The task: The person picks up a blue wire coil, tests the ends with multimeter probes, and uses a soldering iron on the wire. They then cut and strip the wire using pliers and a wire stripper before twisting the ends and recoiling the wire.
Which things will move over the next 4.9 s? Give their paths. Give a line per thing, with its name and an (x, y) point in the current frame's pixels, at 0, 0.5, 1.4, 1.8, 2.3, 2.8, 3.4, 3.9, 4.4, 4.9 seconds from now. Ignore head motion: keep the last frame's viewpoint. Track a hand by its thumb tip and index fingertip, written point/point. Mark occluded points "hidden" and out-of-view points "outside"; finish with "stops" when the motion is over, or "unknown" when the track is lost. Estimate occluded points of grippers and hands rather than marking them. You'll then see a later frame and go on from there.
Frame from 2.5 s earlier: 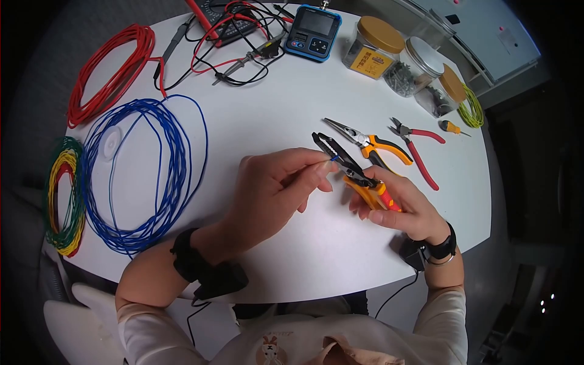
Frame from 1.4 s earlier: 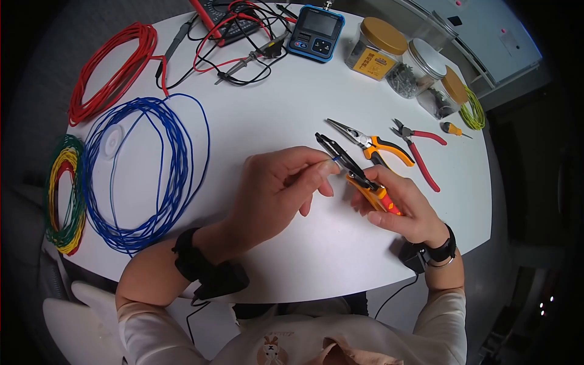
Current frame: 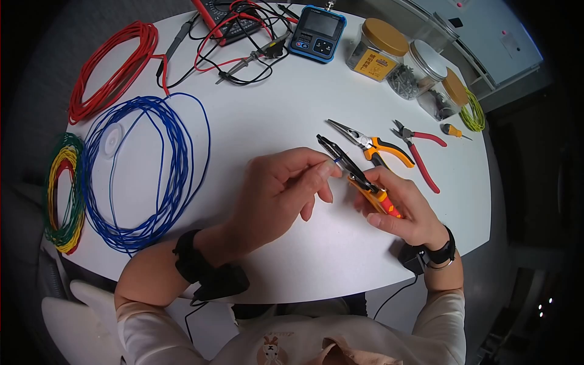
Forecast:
wire stripper with orange and red handles: (364, 182) (364, 181) (362, 182) (362, 181) (361, 180) (362, 180) (365, 181) (374, 183) (366, 196) (368, 179)
blue wire: (337, 160) (336, 159) (334, 156) (334, 157) (332, 156) (332, 157) (334, 159) (336, 178) (338, 171) (339, 166)
right hand: (368, 222)/(358, 184) (369, 219)/(358, 182) (367, 219)/(358, 185) (366, 217)/(361, 190) (365, 216)/(360, 190) (366, 215)/(361, 186) (371, 218)/(365, 178) (383, 215)/(393, 172) (368, 243)/(359, 200) (363, 209)/(369, 174)

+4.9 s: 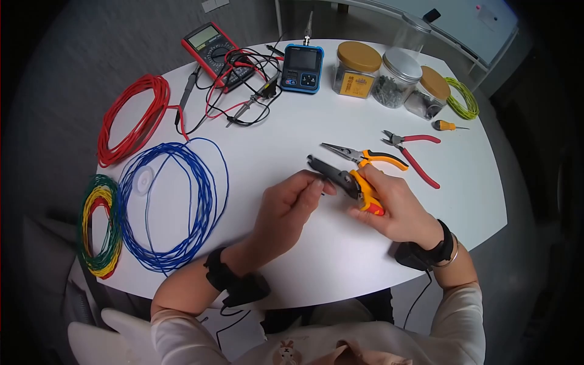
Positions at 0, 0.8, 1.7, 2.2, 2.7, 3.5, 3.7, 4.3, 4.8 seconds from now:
wire stripper with orange and red handles: (355, 186) (354, 195) (356, 194) (357, 194) (399, 172) (372, 194) (371, 194) (366, 204) (368, 204)
blue wire: (323, 179) (325, 179) (321, 186) (324, 186) (330, 196) (330, 190) (330, 192) (335, 194) (335, 194)
left hand: (319, 185)/(330, 194) (318, 186)/(330, 198) (316, 189)/(328, 200) (319, 192)/(332, 202) (324, 201)/(333, 214) (323, 195)/(334, 207) (325, 197)/(337, 208) stops
right hand: (353, 212)/(356, 181) (354, 227)/(350, 204) (358, 225)/(359, 199) (359, 227)/(357, 201) (409, 186)/(403, 169) (379, 217)/(374, 182) (379, 216)/(375, 181) (367, 235)/(362, 216) (369, 241)/(361, 221)

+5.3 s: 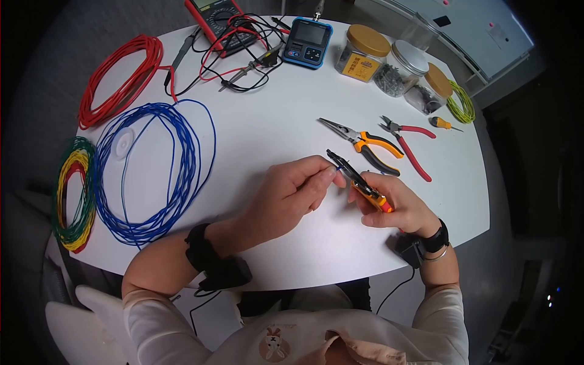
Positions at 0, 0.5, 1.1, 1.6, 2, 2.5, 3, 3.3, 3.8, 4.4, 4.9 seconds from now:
wire stripper with orange and red handles: (364, 186) (364, 186) (363, 186) (362, 185) (362, 186) (362, 187) (361, 185) (362, 185) (373, 170) (374, 171) (366, 183)
right hand: (365, 224)/(355, 202) (363, 224)/(354, 202) (362, 223)/(354, 201) (362, 222)/(353, 201) (362, 223)/(353, 201) (362, 223)/(353, 202) (361, 219)/(354, 201) (360, 219)/(354, 203) (369, 210)/(361, 189) (371, 212)/(360, 189) (368, 223)/(356, 200)

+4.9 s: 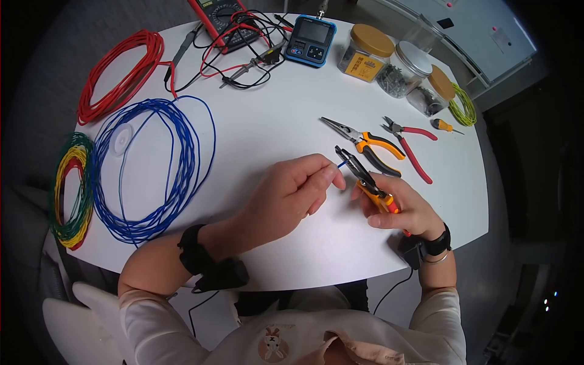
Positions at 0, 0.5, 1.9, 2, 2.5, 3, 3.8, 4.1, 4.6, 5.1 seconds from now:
wire stripper with orange and red handles: (369, 183) (366, 185) (363, 188) (363, 187) (363, 187) (361, 187) (361, 170) (366, 161) (373, 157) (358, 170)
blue wire: (340, 165) (342, 167) (337, 171) (338, 169) (342, 167) (342, 165) (341, 156) (345, 142) (358, 137) (346, 155)
left hand: (329, 170)/(340, 187) (332, 171)/(343, 186) (331, 174)/(345, 189) (330, 173)/(344, 188) (331, 172)/(340, 186) (331, 170)/(343, 192) (334, 161)/(338, 187) (335, 151)/(339, 156) (353, 149)/(351, 143) (341, 158)/(341, 187)
right hand: (370, 224)/(358, 201) (366, 226)/(356, 202) (366, 214)/(367, 192) (363, 214)/(365, 192) (364, 222)/(360, 198) (360, 222)/(356, 200) (355, 198)/(346, 177) (359, 190)/(351, 169) (370, 184)/(369, 165) (366, 193)/(370, 168)

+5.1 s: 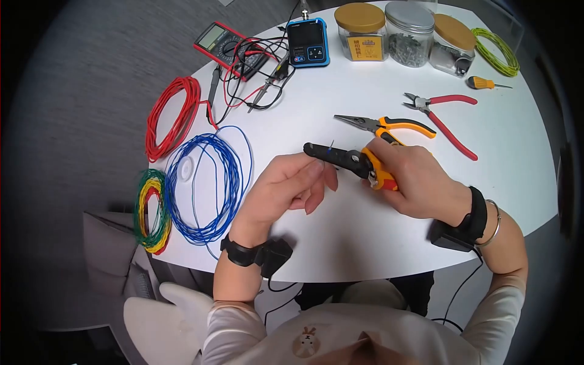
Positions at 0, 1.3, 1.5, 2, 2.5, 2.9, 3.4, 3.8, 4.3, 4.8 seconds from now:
left hand: (317, 162)/(332, 187) (315, 165)/(315, 154) (319, 163)/(320, 155) (321, 161)/(323, 164) (323, 160)/(332, 166) (318, 162)/(317, 165) (323, 159)/(326, 167) (322, 160)/(321, 163) stops
right hand: (376, 187)/(376, 159) (364, 192)/(369, 176) (367, 189)/(371, 169) (369, 186)/(372, 162) (367, 189)/(368, 168) stops

